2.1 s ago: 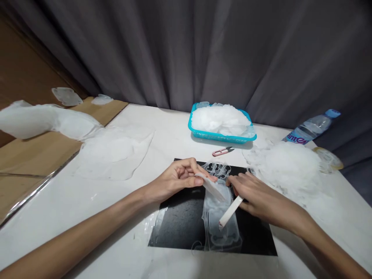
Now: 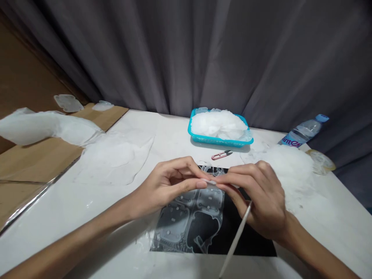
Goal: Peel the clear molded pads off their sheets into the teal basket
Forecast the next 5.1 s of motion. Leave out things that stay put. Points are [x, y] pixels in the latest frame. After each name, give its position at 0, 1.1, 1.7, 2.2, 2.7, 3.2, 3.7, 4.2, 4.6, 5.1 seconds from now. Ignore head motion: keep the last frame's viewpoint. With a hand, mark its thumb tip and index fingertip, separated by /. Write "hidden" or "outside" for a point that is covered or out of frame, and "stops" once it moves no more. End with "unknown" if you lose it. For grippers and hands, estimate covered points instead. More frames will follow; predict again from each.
flat white stick tool: [236, 239] [261, 195] [242, 199] [243, 200] [250, 200] [246, 202] [245, 202] [244, 205] [244, 207] [245, 212]
clear molded pad sheet: [191, 213] [196, 210] [199, 205] [201, 206] stops
left hand: [208, 185]/[206, 185] [208, 194]/[209, 180] [206, 208]/[213, 199] [207, 208]/[214, 200] [209, 207]/[210, 202] [209, 205]/[213, 202] [208, 205]/[211, 203] stops
right hand: [223, 182]/[217, 180] [227, 190]/[226, 195] [220, 201]/[220, 200] [220, 201]/[219, 201] [225, 198]/[228, 202] [225, 201]/[225, 202] [221, 203]/[220, 203] [225, 202]/[223, 205] stops

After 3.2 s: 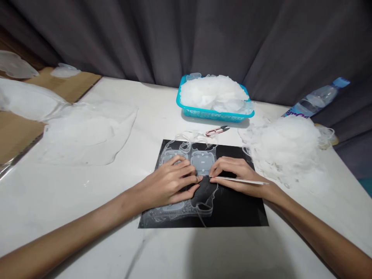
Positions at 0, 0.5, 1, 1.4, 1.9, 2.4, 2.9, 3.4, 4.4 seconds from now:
flat white stick tool: [239, 181] [238, 180] [237, 184] [237, 186] [238, 191] [237, 188] [235, 196] [232, 205] [236, 205]
left hand: [198, 185]/[203, 181] [198, 184]/[201, 183] [199, 185]/[197, 184] [200, 184]/[198, 184] [199, 184]/[200, 184] [199, 184]/[199, 184] [199, 185]/[200, 183] [204, 176]/[203, 188] [204, 173]/[205, 180]
right hand: [216, 180]/[216, 181] [212, 182]/[211, 182] [216, 181]/[214, 185] [214, 182]/[215, 184] [216, 180]/[214, 185] [211, 182]/[213, 184] [211, 181]/[205, 172] stops

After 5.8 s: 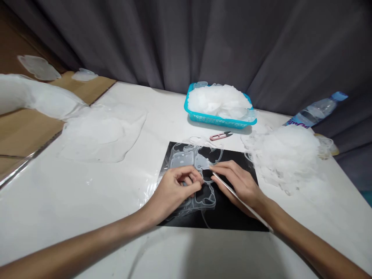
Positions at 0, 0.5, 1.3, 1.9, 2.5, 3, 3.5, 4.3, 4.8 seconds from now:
flat white stick tool: [242, 202] [236, 201] [249, 203] [210, 182] [211, 194] [212, 194] [219, 195] [214, 202] [211, 206]
clear molded pad sheet: [194, 178] [195, 178] [194, 179] [190, 185] stops
clear molded pad: [182, 160] [182, 159] [182, 168] stops
left hand: [200, 185]/[201, 187] [203, 174]/[197, 174] [181, 182]/[186, 162] [178, 193]/[186, 155] [178, 180]/[187, 156] [179, 178]/[186, 156] [181, 176]/[183, 156] [178, 177]/[169, 174] [180, 177]/[173, 180]
right hand: [216, 178]/[210, 169] [212, 182]/[207, 173] [216, 192]/[209, 187] [187, 185]/[186, 182] [188, 183]/[186, 184] [190, 182]/[190, 184] [194, 181]/[194, 185] [192, 183]/[194, 185] [189, 182]/[189, 185]

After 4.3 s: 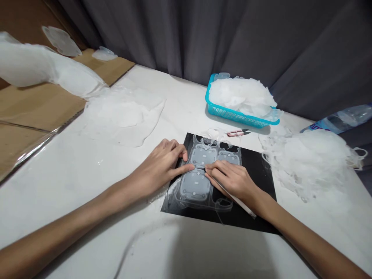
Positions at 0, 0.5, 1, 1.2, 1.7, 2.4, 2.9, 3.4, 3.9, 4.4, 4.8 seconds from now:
flat white stick tool: [231, 195] [230, 200] [228, 199] [229, 199] [229, 197] [231, 198] [228, 199] [227, 201] [226, 203] [238, 195] [234, 200]
left hand: [196, 167]/[185, 163] [200, 167]/[190, 169] [204, 160]/[193, 173] [203, 162]/[196, 171] [208, 162]/[201, 172] [203, 163]/[199, 171] [203, 162]/[200, 167] [202, 163]/[201, 169] [199, 168]/[193, 173] [202, 168]/[196, 175] [205, 164]/[202, 171]
right hand: [209, 174]/[210, 177] [208, 173]/[207, 176] [207, 173]/[205, 172] [209, 172]/[206, 171] [209, 171]/[206, 170] [210, 170]/[207, 171] [207, 172]/[205, 173] [207, 173]/[205, 174] [207, 171]/[206, 174] [214, 168]/[212, 170] [210, 173]/[208, 176]

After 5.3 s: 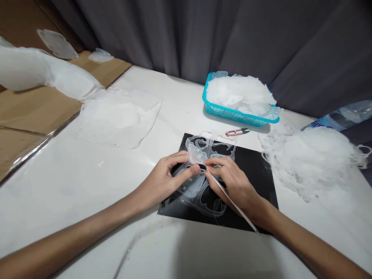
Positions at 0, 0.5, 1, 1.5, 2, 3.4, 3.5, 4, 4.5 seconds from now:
flat white stick tool: [234, 203] [260, 168] [247, 190] [246, 206] [210, 196] [206, 191] [207, 191] [206, 189] [209, 189]
clear molded pad sheet: [207, 179] [210, 163] [205, 174] [204, 177] [203, 176] [206, 181] stops
clear molded pad: [197, 154] [212, 139] [198, 150] [190, 161] [193, 163] [185, 174] stops
left hand: [201, 167]/[198, 175] [193, 164]/[193, 177] [199, 166]/[191, 140] [200, 160]/[200, 164] [202, 162]/[200, 165] [198, 160]/[196, 165] [199, 162]/[196, 167] [198, 157]/[194, 164] [199, 165]/[197, 168]
right hand: [209, 173]/[207, 176] [238, 142]/[236, 143] [213, 172]/[211, 172] [228, 159]/[218, 158] [212, 165]/[209, 169] [200, 169]/[198, 168] [203, 168]/[201, 171] [208, 165]/[207, 172] [206, 164]/[202, 164]

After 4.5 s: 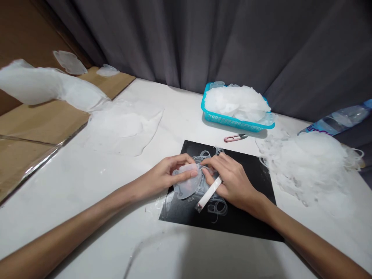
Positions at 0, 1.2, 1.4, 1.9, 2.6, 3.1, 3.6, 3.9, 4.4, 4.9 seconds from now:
flat white stick tool: [209, 194] [209, 202] [212, 204] [207, 215] [212, 209] [213, 211] [215, 207] [214, 212] [216, 218] [218, 210]
clear molded pad sheet: [207, 186] [203, 184] [203, 185] [199, 180] [199, 184] stops
clear molded pad: [187, 181] [182, 171] [181, 174] [173, 165] [193, 172] [196, 175] [198, 176] [197, 179] stops
left hand: [199, 171]/[197, 174] [196, 172]/[187, 160] [196, 175]/[188, 162] [177, 146]/[177, 153] [192, 171]/[196, 173] [194, 175]/[196, 175] [194, 178]/[195, 176] [196, 181]/[199, 181] [196, 186]/[199, 183] [194, 184]/[196, 180]
right hand: [206, 170]/[202, 170] [198, 177]/[195, 168] [199, 180]/[198, 178] [204, 185]/[206, 194] [205, 174]/[205, 177] [203, 179]/[205, 176] [210, 175]/[209, 179] [205, 178]/[206, 179] [208, 182]/[207, 181] [210, 181]/[209, 182]

